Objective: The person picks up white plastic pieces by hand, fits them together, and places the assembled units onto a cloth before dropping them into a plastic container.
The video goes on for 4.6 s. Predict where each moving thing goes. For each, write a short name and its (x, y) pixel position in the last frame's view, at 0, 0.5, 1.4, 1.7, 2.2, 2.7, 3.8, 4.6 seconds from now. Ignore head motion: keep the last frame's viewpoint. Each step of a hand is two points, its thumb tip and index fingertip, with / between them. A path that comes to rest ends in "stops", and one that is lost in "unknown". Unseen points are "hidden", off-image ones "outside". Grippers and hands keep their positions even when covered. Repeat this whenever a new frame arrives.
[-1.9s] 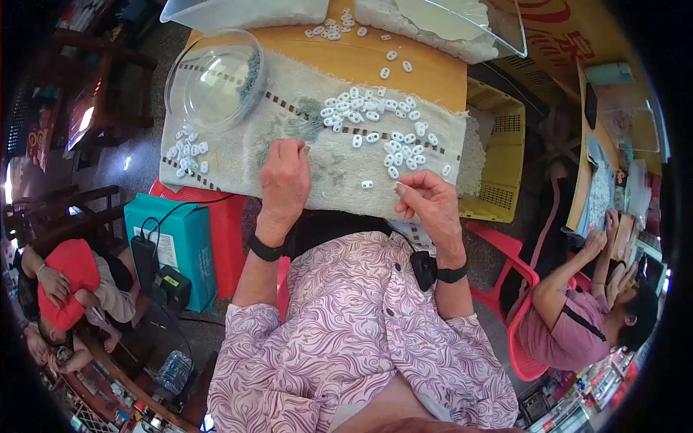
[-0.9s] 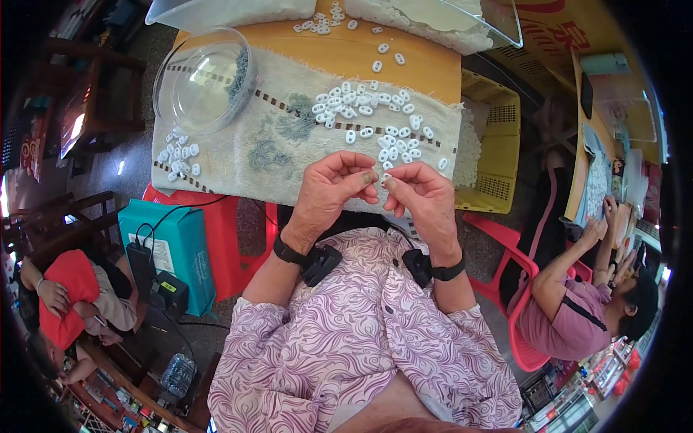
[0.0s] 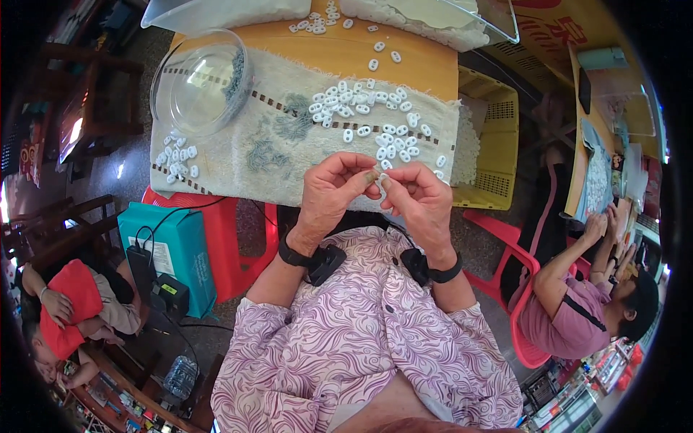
white plastic base piece: (382, 176) (386, 178) (387, 176) (387, 174) (387, 174) (388, 174) (410, 168) (415, 171)
left hand: (369, 174)/(373, 163) (375, 178)/(378, 168) (380, 177)/(380, 179) (377, 171)/(378, 174) (379, 173)/(381, 172) (380, 170)/(382, 175) (359, 162)/(358, 163) (376, 171)/(384, 156)
right hand: (387, 181)/(387, 177) (391, 184)/(392, 180) (393, 180)/(394, 178) (392, 178)/(389, 170) (397, 175)/(396, 169) (395, 177)/(395, 172) (414, 174)/(412, 167) (418, 175)/(417, 170)

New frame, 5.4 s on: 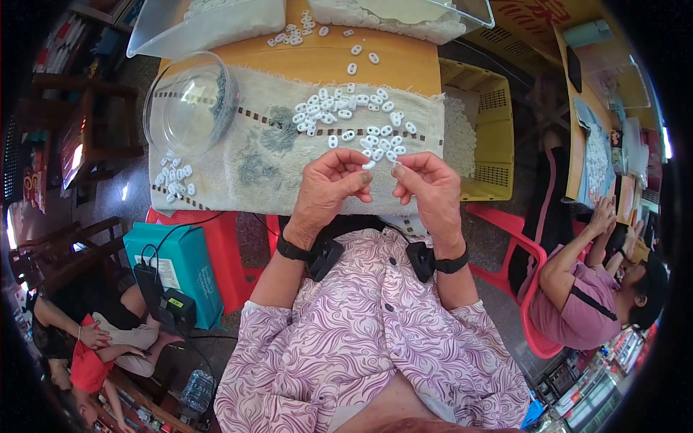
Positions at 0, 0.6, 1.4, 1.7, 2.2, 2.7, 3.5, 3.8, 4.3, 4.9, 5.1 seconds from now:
white plastic base piece: (395, 165) (390, 164) (390, 166) (388, 164) (385, 164) (382, 166) (374, 167) stops
right hand: (401, 169)/(401, 162) (396, 170)/(394, 164) (398, 167)/(396, 162) (393, 169)/(393, 164) (391, 168)/(391, 162) (387, 170)/(388, 165) (379, 171)/(379, 165) stops

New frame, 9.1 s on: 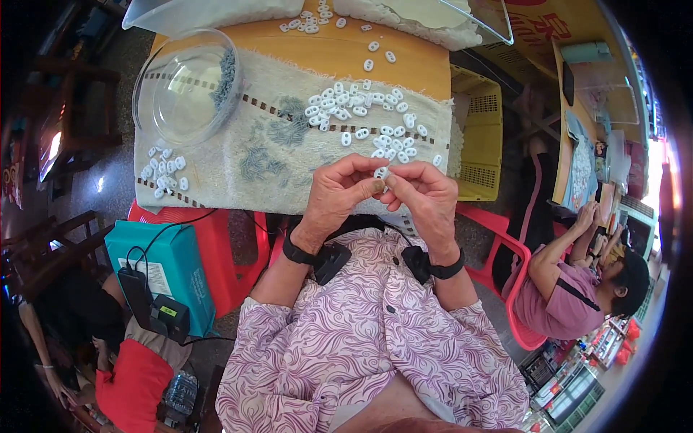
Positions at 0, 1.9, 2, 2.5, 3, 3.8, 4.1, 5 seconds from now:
white plastic base piece: (386, 174) (384, 183) (383, 184) (382, 187) (382, 190) (387, 185) (392, 187) (396, 188)
white oval two-hole plastic cap: (381, 173) (380, 181) (380, 183) (379, 186) (379, 189) (386, 184) (391, 186) (396, 187)
left hand: (381, 185)/(385, 164) (379, 192)/(383, 174) (379, 194)/(383, 176) (379, 196)/(382, 179) (379, 199)/(382, 182) (383, 198)/(390, 174) (390, 200)/(396, 175) (395, 195)/(400, 176)
right hand: (394, 179)/(391, 172) (390, 186)/(388, 186) (390, 187)/(389, 186) (388, 189)/(389, 188) (387, 191)/(389, 193) (401, 186)/(392, 186) (404, 189)/(398, 190) (407, 190)/(405, 196)

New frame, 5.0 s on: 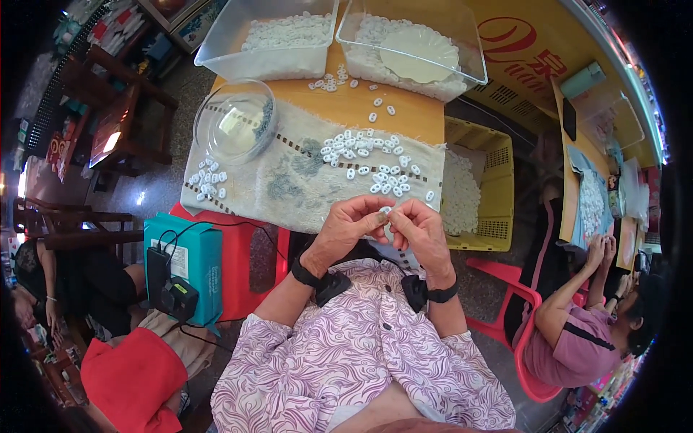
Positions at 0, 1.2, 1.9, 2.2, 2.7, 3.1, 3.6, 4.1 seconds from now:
white plastic base piece: hidden hidden (362, 210) (362, 210) (358, 204) (356, 199) (352, 193) (366, 198)
left hand: (383, 216)/(391, 203) (384, 219)/(391, 203) (286, 51)/(289, 49) (320, 156)/(324, 152) (364, 218)/(363, 210) (357, 214)/(356, 205) (345, 190)/(350, 187) (360, 198)/(365, 195)
right hand: (394, 213)/(394, 220) (398, 215)/(396, 223) (416, 207)/(413, 214) (423, 199)/(418, 204) (429, 195)/(425, 200) (420, 196)/(416, 199) (377, 206)/(376, 203) (376, 205)/(375, 204)

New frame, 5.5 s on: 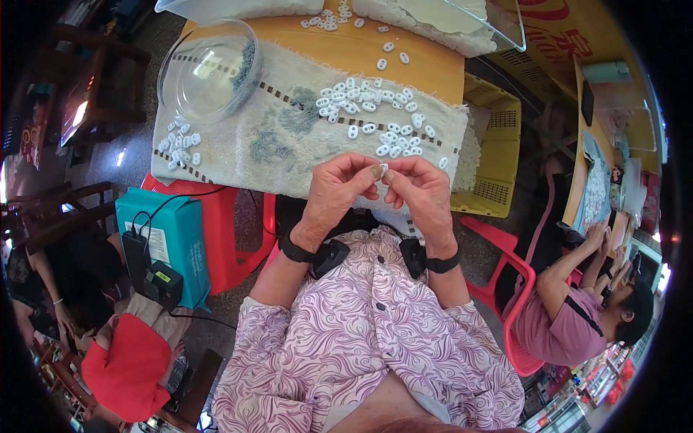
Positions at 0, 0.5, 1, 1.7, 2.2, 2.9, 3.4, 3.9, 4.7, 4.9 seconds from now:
left hand: (374, 169)/(378, 165) (379, 173)/(379, 175) (371, 178)/(372, 179) (301, 138)/(299, 135) (307, 138)/(305, 134) (333, 149)/(332, 144) (365, 165)/(368, 157) (368, 171)/(371, 160) stops

